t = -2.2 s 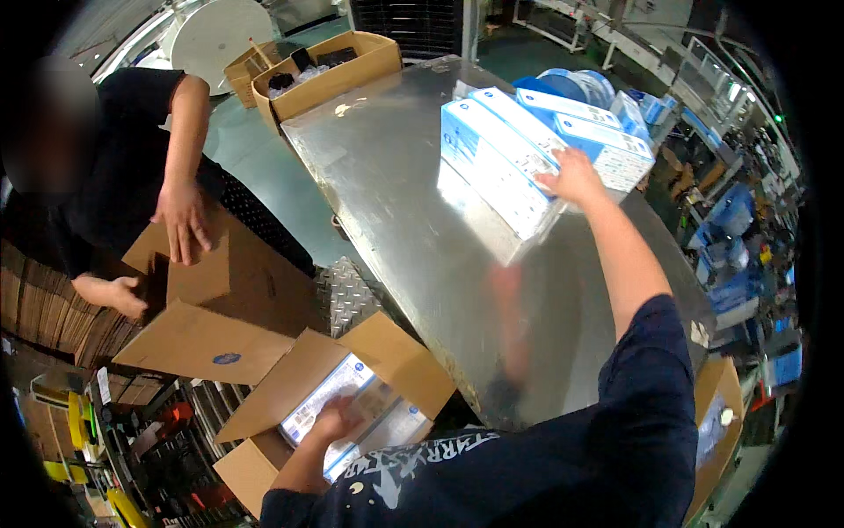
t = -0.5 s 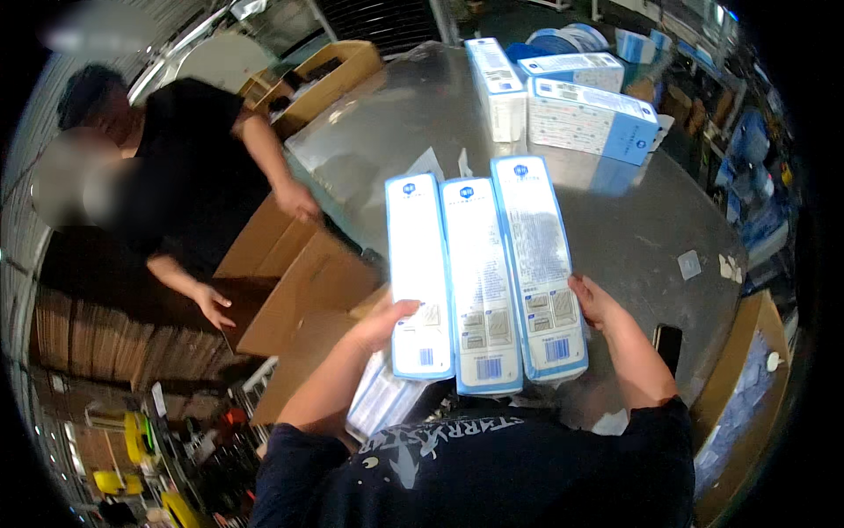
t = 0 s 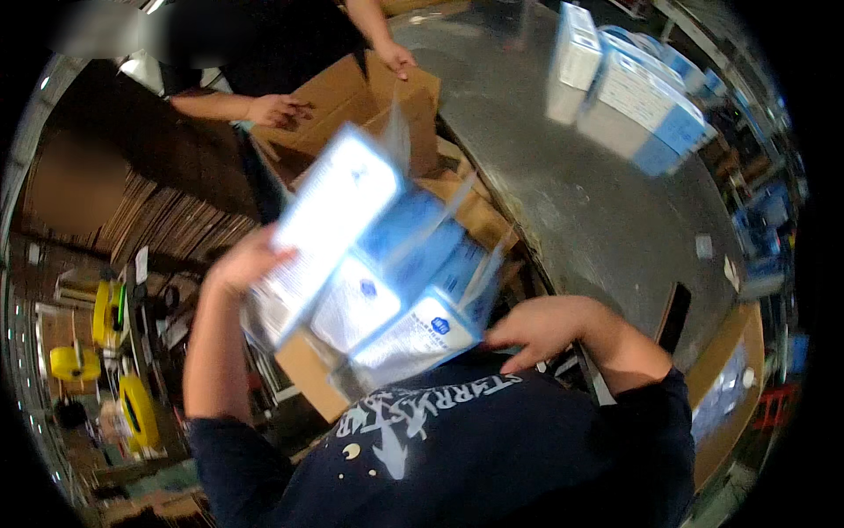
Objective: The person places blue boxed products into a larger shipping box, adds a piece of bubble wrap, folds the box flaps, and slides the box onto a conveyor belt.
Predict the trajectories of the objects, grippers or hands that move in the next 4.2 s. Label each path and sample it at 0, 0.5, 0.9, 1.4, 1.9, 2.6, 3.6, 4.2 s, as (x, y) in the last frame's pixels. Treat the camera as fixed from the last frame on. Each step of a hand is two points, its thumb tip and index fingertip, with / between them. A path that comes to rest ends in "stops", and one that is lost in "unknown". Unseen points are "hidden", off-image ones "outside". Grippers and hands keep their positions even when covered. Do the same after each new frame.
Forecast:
brown cardboard shipping box: (376, 317) (376, 317) (376, 317) (376, 317) (375, 307) (327, 313) (306, 297) (199, 332)
bunch of three blue and white product boxes: (369, 271) (378, 276) (361, 288) (382, 295) (382, 295) (382, 295) hidden hidden
small clear plastic piece: (704, 246) (704, 246) (692, 244) (449, 227) (348, 283) hidden hidden hidden
left hand: (291, 260)/(290, 240) (341, 292)/(326, 266) (336, 319)/(326, 297) (422, 251)/(420, 246) (358, 287)/(353, 279) (291, 370)/(274, 350) (282, 288)/(272, 278) (207, 317)/(194, 310)
right hand: (499, 367)/(471, 338) (604, 260)/(606, 238) (692, 247)/(698, 250) (476, 220)/(463, 215) (497, 279)/(500, 263) (485, 237)/(480, 235) (398, 259)/(408, 237) (237, 289)/(244, 266)

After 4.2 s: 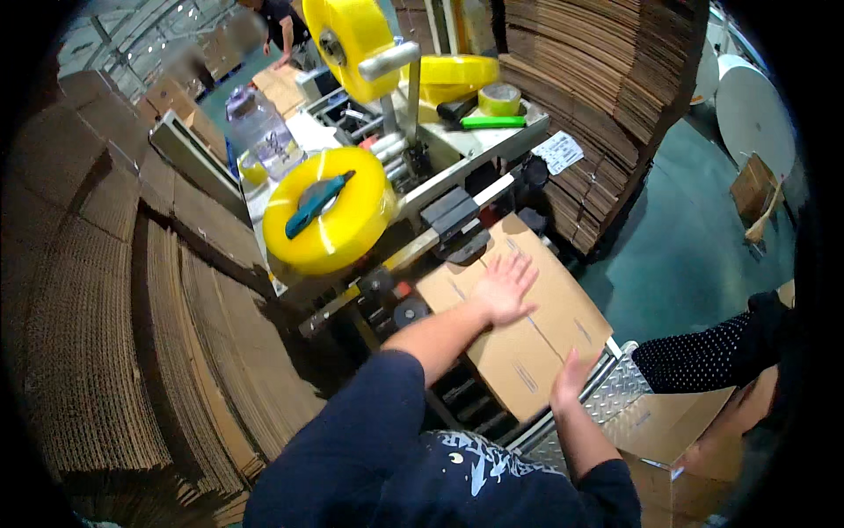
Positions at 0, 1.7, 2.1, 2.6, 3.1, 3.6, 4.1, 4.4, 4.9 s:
brown cardboard shipping box: hidden hidden hidden hidden outside outside (598, 523) (599, 527) (619, 512)
right hand: (573, 346)/(596, 340) (536, 487)/(541, 481) (509, 502)/(515, 494) unknown

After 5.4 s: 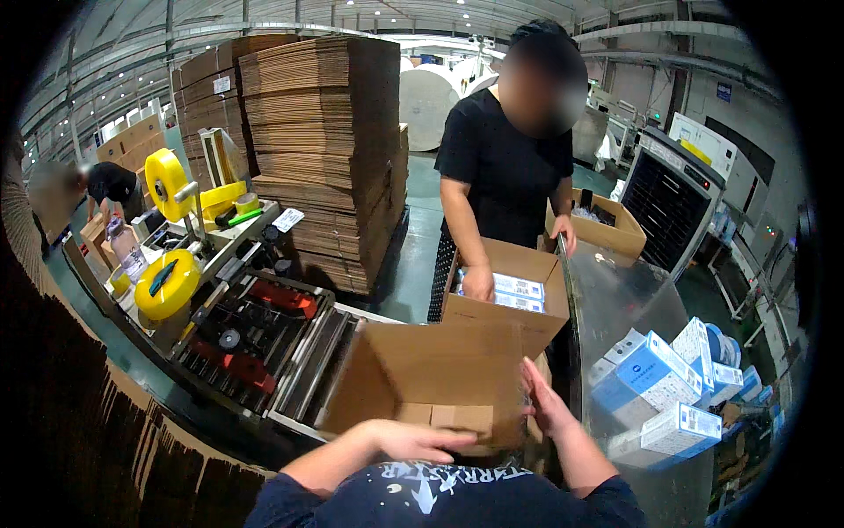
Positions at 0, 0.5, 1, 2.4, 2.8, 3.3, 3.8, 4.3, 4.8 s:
brown cardboard shipping box: (429, 389) (458, 420) (507, 423) (477, 429) stops
bunch of three blue and white product boxes: (659, 400) (659, 400) (659, 400) (658, 404) (654, 432) (657, 414) (538, 390) (481, 438) (473, 437)
bunch of three blue and white product boxes: hidden hidden hidden (736, 362) (736, 362) (736, 362) (736, 362) (736, 362) (702, 364)
left hand: (441, 450)/(461, 429) (384, 453)/(378, 414) (443, 453)/(426, 414) (630, 430)/(619, 391) (631, 416)/(620, 402) (616, 419)/(623, 399) (514, 371)/(515, 353) (469, 457)/(487, 433) (490, 460)/(490, 452)
right hand: (530, 392)/(526, 369) (515, 461)/(541, 431) (624, 439)/(633, 418) (688, 378)/(703, 364) (678, 447)/(670, 446) (642, 481)/(656, 456) (568, 496)/(565, 469) (654, 414)/(665, 396) (676, 369)/(683, 364)

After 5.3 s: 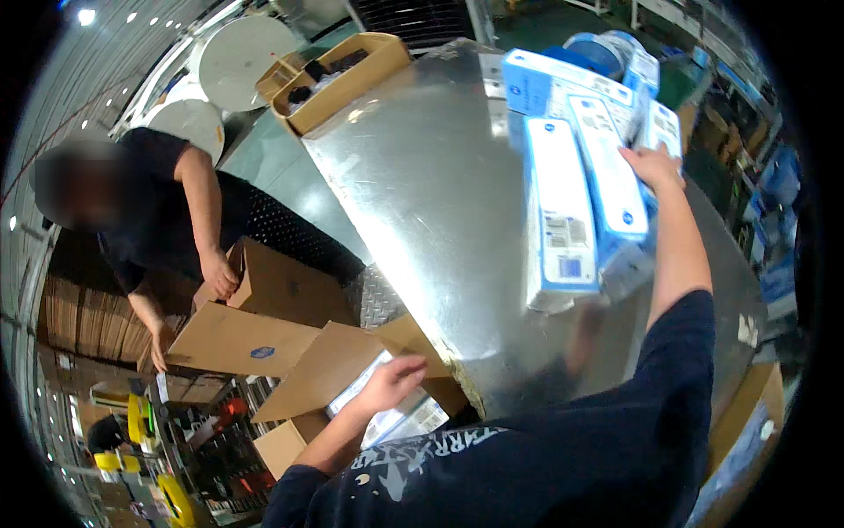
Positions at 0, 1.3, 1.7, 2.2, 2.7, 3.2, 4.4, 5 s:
bunch of three blue and white product boxes: (600, 191) (362, 439) (361, 460) (375, 432) (364, 420) stops
small clear plastic piece: hidden hidden hidden hidden hidden hidden (755, 434) (705, 454)
left hand: (421, 376)/(423, 362) (299, 405)/(287, 304) (312, 428)/(301, 400) (398, 414)/(375, 373) (361, 416)/(344, 377) (341, 395)/(328, 362) (332, 379)/(329, 362) (368, 449)/(366, 424)
right hand: (622, 153)/(642, 149) (563, 358)/(512, 345) (468, 504)/(455, 476) (696, 421)/(702, 411) (698, 458)/(693, 455) (740, 403)/(742, 416) (751, 430)/(761, 423) (710, 453)/(735, 425)

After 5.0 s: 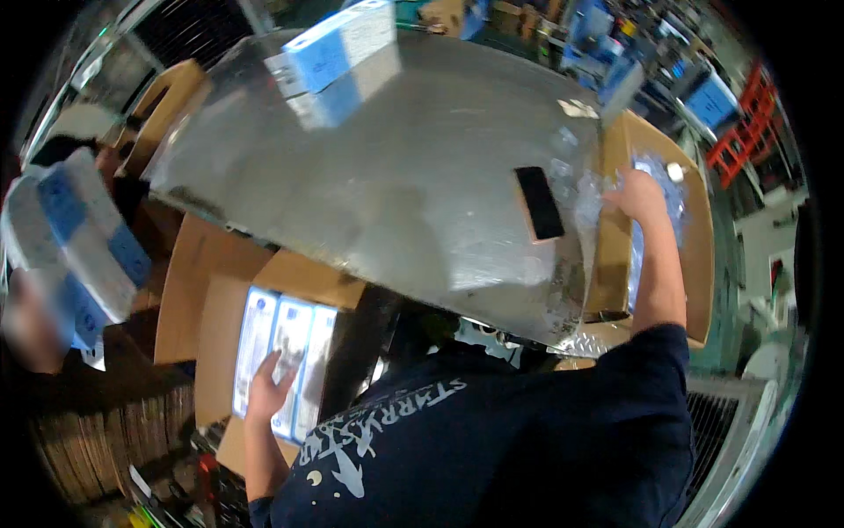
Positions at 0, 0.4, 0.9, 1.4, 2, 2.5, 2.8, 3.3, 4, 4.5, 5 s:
brown cardboard shipping box: (280, 359) (280, 359) (276, 379) (254, 387) (247, 390) (244, 395) (243, 396) (248, 401) (254, 396) (273, 381) (265, 380)
small clear plastic piece: (600, 198) (280, 342) (271, 360) (262, 390) (251, 359) (253, 340) (250, 353) (257, 355) (262, 355) hidden hidden
left hand: (294, 375)/(280, 353) (282, 349)/(271, 345) (274, 365)/(273, 372) (265, 392)/(265, 398) (260, 361)/(248, 351) (256, 346)/(254, 337) (257, 365)/(252, 360) (262, 368)/(260, 366) (272, 361)/(266, 361) (317, 465)/(290, 436) (246, 410)/(242, 402)
right hand: (602, 193)/(608, 161) (263, 292)/(265, 303) (328, 323)/(321, 287) (282, 293)/(271, 275) (273, 325)/(247, 306) (273, 335)/(245, 318) (275, 333)/(247, 315) (275, 347)/(247, 331) (278, 360)/(252, 342) (308, 347)/(291, 340) (280, 309)/(270, 284)

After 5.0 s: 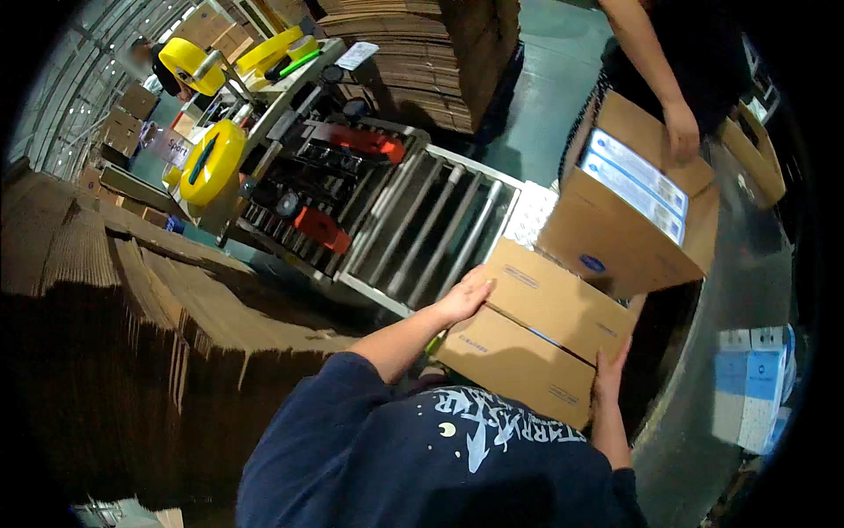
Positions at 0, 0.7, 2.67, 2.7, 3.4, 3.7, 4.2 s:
brown cardboard shipping box: (538, 333) (358, 179) hidden hidden hidden hidden hidden
brown cardboard shipping box: hidden hidden hidden hidden (597, 344) (557, 323) (559, 306)
left hand: (492, 285)/(494, 268) (373, 181)/(358, 155) unknown
right hand: (602, 350)/(624, 334) (407, 190)/(443, 174) (504, 435)/(529, 385) (511, 444)/(541, 395) (665, 359)/(672, 324) (603, 381)/(622, 385) (622, 344)/(642, 325)

